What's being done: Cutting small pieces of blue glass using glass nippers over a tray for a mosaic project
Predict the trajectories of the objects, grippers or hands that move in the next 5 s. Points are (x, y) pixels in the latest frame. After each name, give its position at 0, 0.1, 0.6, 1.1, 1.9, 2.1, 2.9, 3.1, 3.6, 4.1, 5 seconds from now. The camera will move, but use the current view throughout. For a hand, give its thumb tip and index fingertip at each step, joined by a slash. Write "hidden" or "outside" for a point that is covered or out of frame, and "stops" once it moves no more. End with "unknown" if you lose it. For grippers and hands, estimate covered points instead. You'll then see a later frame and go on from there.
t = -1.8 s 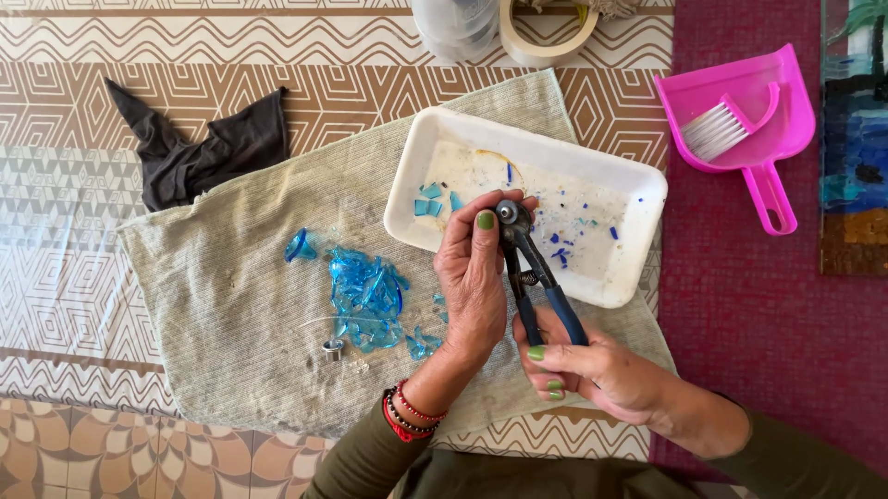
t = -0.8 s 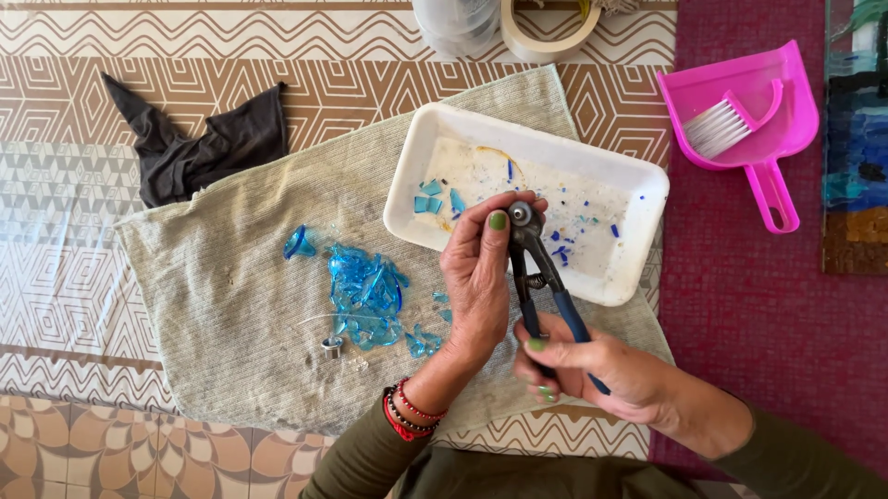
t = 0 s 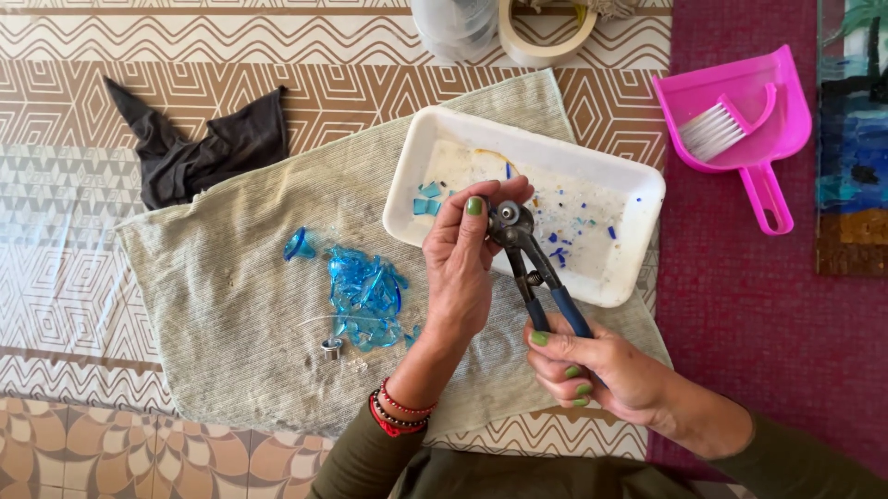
glass nippers with dark blue handles: (537, 276) (537, 277) (602, 225) (711, 65) (683, 128) (680, 159) (663, 228) (654, 237) (681, 231) (665, 40) (540, 250)
pink dustpan: (737, 119) (737, 119) (737, 119) (731, 117) (707, 160) (712, 183) (685, 242) stops
small pink brush with white bristles: (723, 125) (723, 125) (723, 125) (708, 133) (703, 192) (709, 209) (702, 269) (697, 256) (702, 264) (661, 120) (641, 111)
white foam tray: (524, 205) (524, 205) (524, 205) (524, 205) (513, 201) stops
small blue glass piece: (488, 205) (485, 204) (464, 196) (509, 200) hidden hidden (499, 205) (496, 201) (485, 196) (489, 193) (492, 201)
left hand: (475, 203)/(496, 192) (472, 202)/(496, 190) (458, 199)/(473, 184) (505, 205)/(515, 187) (585, 315)/(597, 318) (584, 309)/(594, 311) (494, 208)/(497, 202) (487, 205)/(496, 200) (476, 198)/(485, 191) (480, 203)/(481, 193) (486, 210)/(480, 199)
right hand: (533, 342)/(542, 351) (535, 343)/(536, 352) (588, 284)/(593, 282) (721, 122)/(751, 126) (718, 184)/(744, 163) (720, 203)/(736, 167) (702, 253)/(706, 218) (688, 270)/(699, 201) (716, 256)/(721, 228) (674, 104)/(701, 71) (558, 320)/(532, 319)

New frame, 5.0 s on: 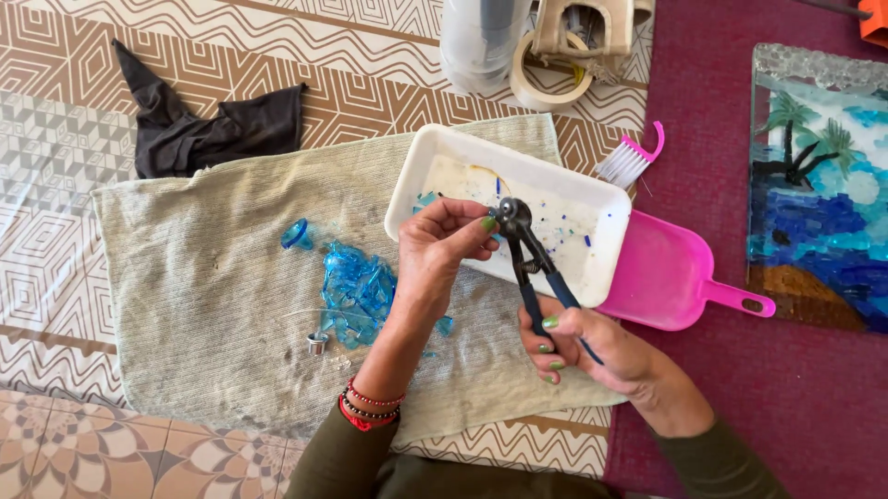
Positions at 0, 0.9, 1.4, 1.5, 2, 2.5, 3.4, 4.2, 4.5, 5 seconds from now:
right hand: (546, 329)/(519, 329) (547, 343)/(519, 330) (547, 341)/(530, 332) (547, 342)/(532, 333) (552, 343)/(522, 337) (549, 349)/(510, 333) (557, 345)/(513, 324) (553, 347)/(513, 328) (549, 349)/(509, 328) (559, 351)/(505, 325)

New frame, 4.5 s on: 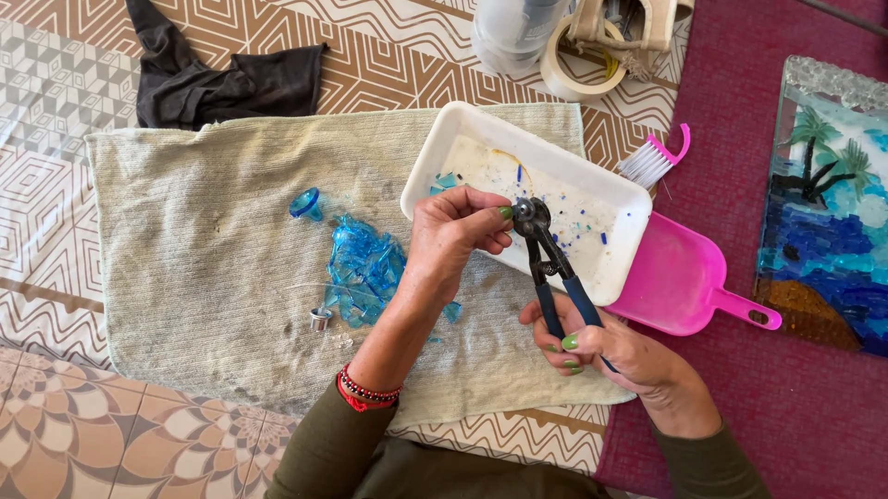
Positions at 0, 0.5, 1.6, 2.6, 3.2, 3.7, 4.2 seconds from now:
glass nippers with dark blue handles: (549, 265) (548, 266) (546, 268) (550, 267) (565, 248) stops
small blue glass piece: (515, 209) (513, 208) (509, 211) (511, 213) (510, 196) (512, 189) (518, 196)
left hand: (505, 214)/(507, 205) (506, 211)/(505, 204) (501, 216)/(504, 207) (502, 216)/(507, 208) (506, 199)/(507, 196) (505, 189)/(509, 183) (515, 198)/(515, 182)
right hand: (562, 344)/(520, 320) (574, 347)/(516, 316) (566, 347)/(515, 315) (548, 333)/(526, 339) (572, 317)/(538, 304) stops

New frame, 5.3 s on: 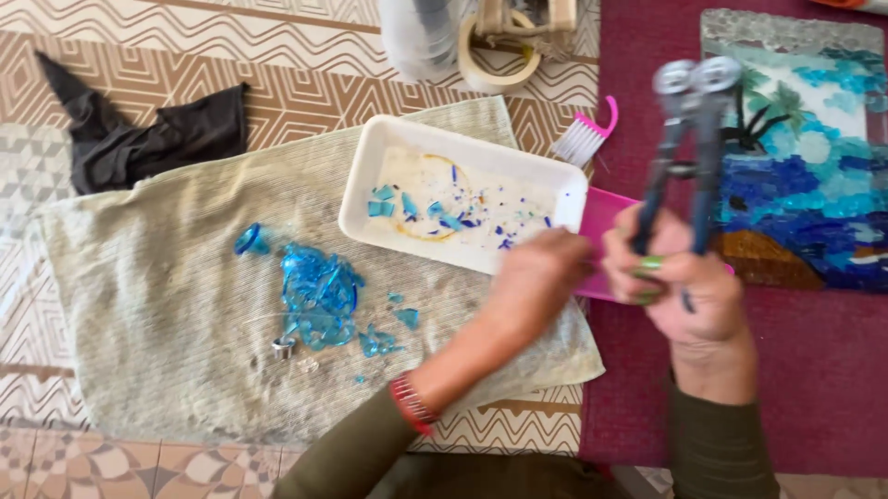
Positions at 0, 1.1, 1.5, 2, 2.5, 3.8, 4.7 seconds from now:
glass nippers with dark blue handles: (684, 169) (567, 223) (548, 229) (522, 247) (511, 255) (495, 268) (486, 267)
light blue glass shard: (451, 222) (465, 216) (458, 192) (451, 199) (454, 210) (459, 213) (447, 214)
left hand: (583, 269)/(586, 265) (462, 218)/(463, 214) (467, 203)/(471, 177) (466, 213)/(459, 181) (472, 220)/(469, 185) (456, 175)/(491, 184) (445, 181)/(479, 192)
right hand: (655, 266)/(629, 236) (566, 312)/(544, 285) (552, 310)/(531, 287) (533, 326)/(512, 302) (530, 340)/(502, 309) (495, 341)/(489, 332) (476, 310)/(480, 332)

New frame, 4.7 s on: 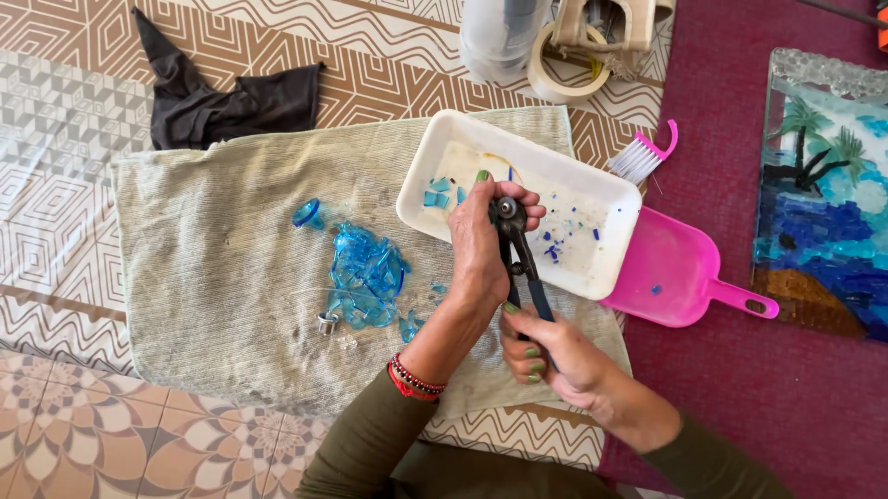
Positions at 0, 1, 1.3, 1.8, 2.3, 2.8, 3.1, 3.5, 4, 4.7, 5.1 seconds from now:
glass nippers with dark blue handles: (519, 268) (630, 158) (569, 158) (586, 155) (590, 153) (577, 153) (628, 141) (626, 135) (653, 134) (591, 227) (576, 248)
light blue glass shard: (497, 209) (529, 197) (537, 206) (530, 206) (524, 197) (531, 208) (548, 204) (563, 208) (545, 192) (535, 189) (535, 190)
left hand: (488, 177)/(521, 192) (434, 162)/(541, 156) (448, 167)/(544, 174) (440, 164)/(537, 161) (447, 168)/(526, 148) (485, 176)/(520, 133) (510, 198)/(521, 139) (560, 208)/(562, 190) (534, 192)/(530, 183) (526, 198)/(524, 186) (519, 191)/(526, 187)
right hand: (505, 308)/(507, 330) (563, 231)/(583, 214) (546, 205)/(562, 186) (537, 210)/(566, 200) (533, 218)/(561, 200) (529, 221)/(549, 209) (547, 215)/(573, 198) (553, 216)/(581, 196) (580, 203)/(595, 193) (574, 296)/(559, 284) (577, 316)/(552, 305)

